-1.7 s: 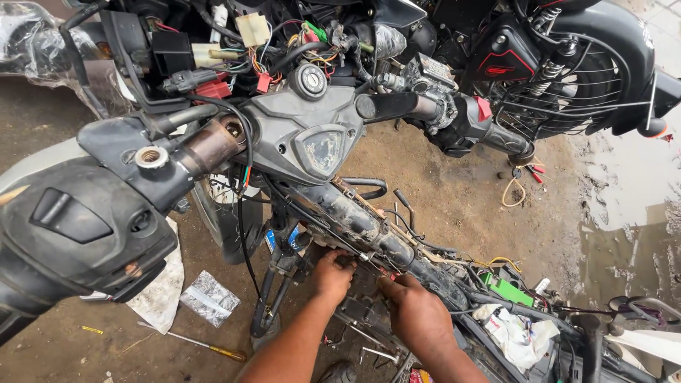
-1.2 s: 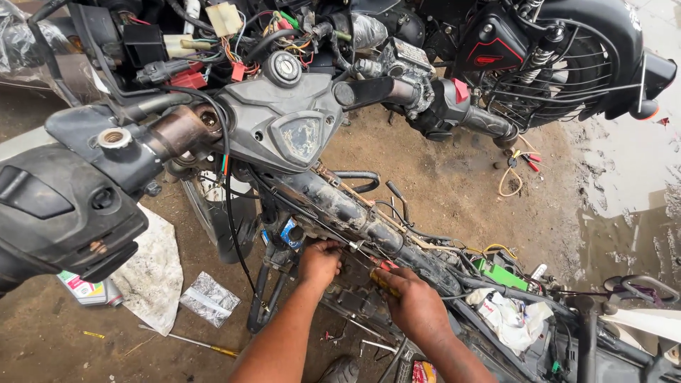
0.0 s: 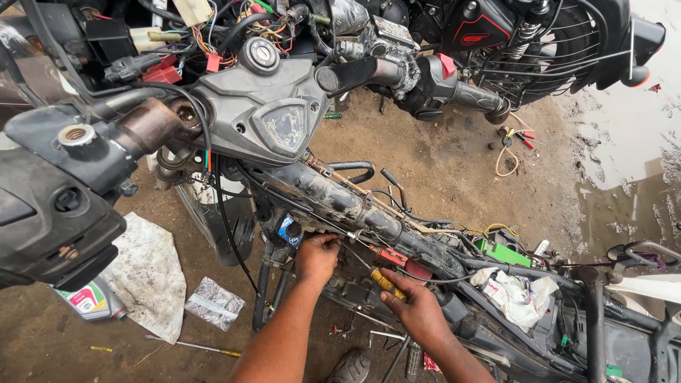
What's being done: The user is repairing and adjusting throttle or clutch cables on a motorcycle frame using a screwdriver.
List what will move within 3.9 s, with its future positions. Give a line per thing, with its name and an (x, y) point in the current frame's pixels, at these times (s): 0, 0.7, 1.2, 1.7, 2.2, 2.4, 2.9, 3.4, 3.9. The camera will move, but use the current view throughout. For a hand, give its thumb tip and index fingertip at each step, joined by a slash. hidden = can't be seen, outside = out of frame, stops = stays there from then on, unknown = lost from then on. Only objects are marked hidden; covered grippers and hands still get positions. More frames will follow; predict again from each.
yellow-handled flat screwdriver: (376, 274) (376, 286) (375, 277) (371, 279) (398, 322) (407, 296) (392, 273) (371, 248) (367, 245)
black cable with silver ferrule: (303, 211) (303, 211) (303, 211) (303, 211) (303, 211) (303, 211) (303, 211) (281, 200) (282, 198)
left hand: (339, 242)/(340, 240) (337, 240)/(333, 239) (334, 240)/(330, 238) (337, 242)/(333, 240) (354, 273)/(357, 274) (374, 292)/(378, 295) (356, 281)/(358, 281) (342, 242)/(351, 227) (339, 240)/(353, 224)
right hand: (382, 296)/(383, 270) (386, 305)/(382, 289) (382, 301)/(381, 272) (379, 306)/(375, 276) (412, 356)/(396, 328) (395, 320)/(392, 312) (366, 286)/(365, 282) (346, 247)/(347, 249) (343, 242)/(343, 242)

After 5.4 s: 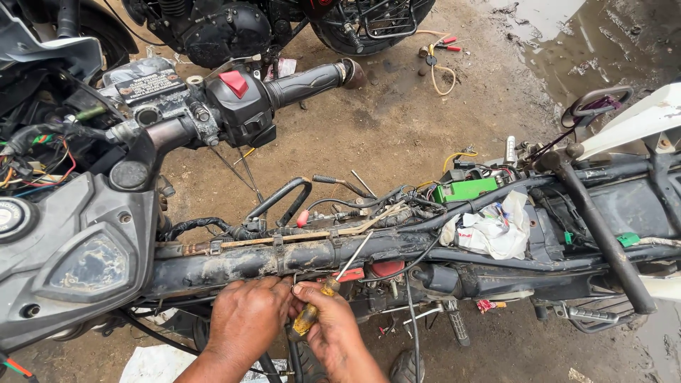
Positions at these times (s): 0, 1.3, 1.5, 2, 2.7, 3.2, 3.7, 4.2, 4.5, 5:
yellow-handled flat screwdriver: (334, 282) (336, 284) (334, 284) (336, 283) (429, 258) (367, 270) (369, 277) (364, 280) (365, 285) (350, 288)
left hand: (286, 298)/(288, 281) (293, 292)/(286, 290) (291, 293)/(283, 295) (293, 290)/(285, 297) (297, 293)/(291, 286) (296, 293)/(284, 297) stops
right hand: (301, 288)/(298, 286) (303, 280)/(305, 284) (303, 281)/(304, 286) (303, 281)/(302, 287) (415, 263)/(402, 258) (328, 272)/(335, 260) (333, 277)/(340, 263) (330, 280)/(338, 264) (329, 285)/(339, 267) (321, 289)/(329, 274)

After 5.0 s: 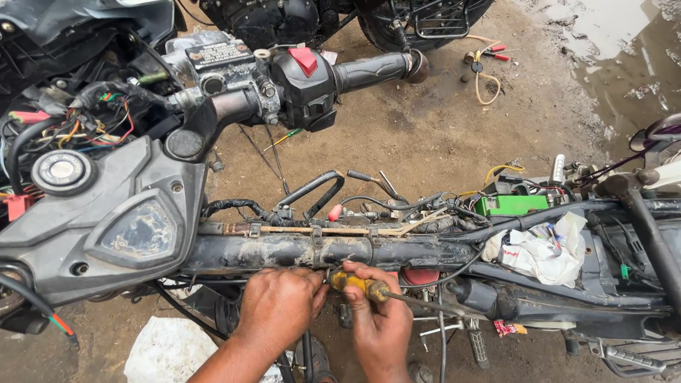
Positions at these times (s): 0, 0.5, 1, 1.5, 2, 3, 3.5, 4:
yellow-handled flat screwdriver: (383, 292) (399, 311) (412, 302) (355, 305) outside hidden hidden outside
black cable with silver ferrule: (232, 280) (232, 284) (235, 280) (236, 277) (248, 277) hidden hidden hidden
left hand: (326, 291)/(314, 288) (327, 291)/(314, 290) (323, 289)/(314, 285) (317, 289)/(313, 286) (308, 290)/(318, 273) unknown
right hand: (352, 288)/(362, 274) (353, 296)/(364, 280) (372, 292)/(381, 278) (337, 305)/(349, 290) (471, 374)/(477, 362) (363, 288)/(354, 307) (349, 95)/(322, 55) (345, 99)/(341, 82)

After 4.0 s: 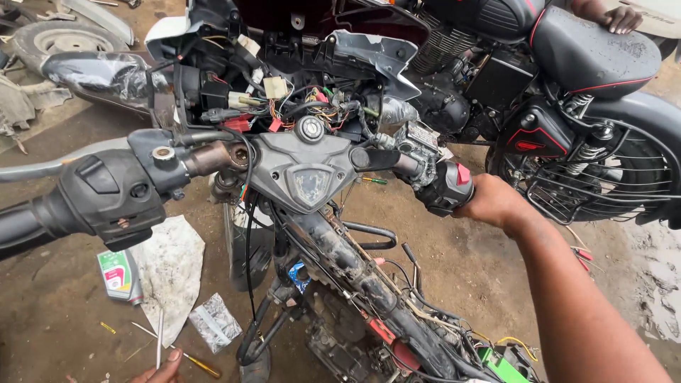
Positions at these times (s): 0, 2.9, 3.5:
yellow-handled flat screwdriver: (160, 356) hidden (212, 350)
right hand: (456, 207)/(461, 195) (472, 204)/(476, 193) (469, 220)/(475, 200)

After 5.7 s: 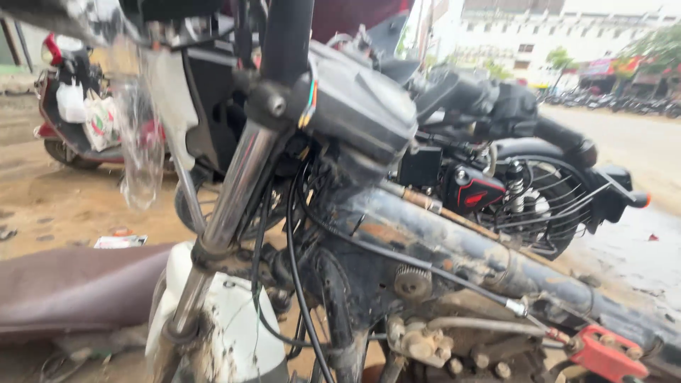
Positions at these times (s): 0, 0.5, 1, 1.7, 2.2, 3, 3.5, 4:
yellow-handled flat screwdriver: hidden hidden (284, 309) (312, 283) (322, 211) (300, 190) (283, 235) (326, 251)
black cable with brass tip: (303, 303) (303, 303) (276, 343) outside outside hidden (412, 274) (360, 274)

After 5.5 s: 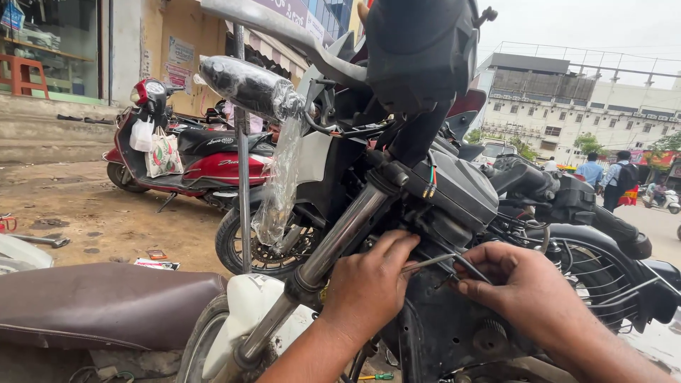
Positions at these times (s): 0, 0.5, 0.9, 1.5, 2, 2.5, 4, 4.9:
yellow-handled flat screwdriver: (413, 266) (423, 258) (408, 265) (418, 252) (415, 265) (383, 269) outside outside
black cable with brass tip: (470, 269) (467, 290) (460, 272) (442, 263) (496, 309) (584, 381) outside outside
left hand: (412, 265)/(413, 243) (419, 280)/(408, 266) (412, 277)/(401, 269) (419, 269)/(419, 247) (422, 279)/(408, 267) (399, 282)/(397, 267) outside outside
right hand: (459, 289)/(461, 273) (466, 299)/(478, 285) (468, 283)/(474, 263) (476, 297)/(438, 260) (563, 369)/(516, 303) outside outside outside

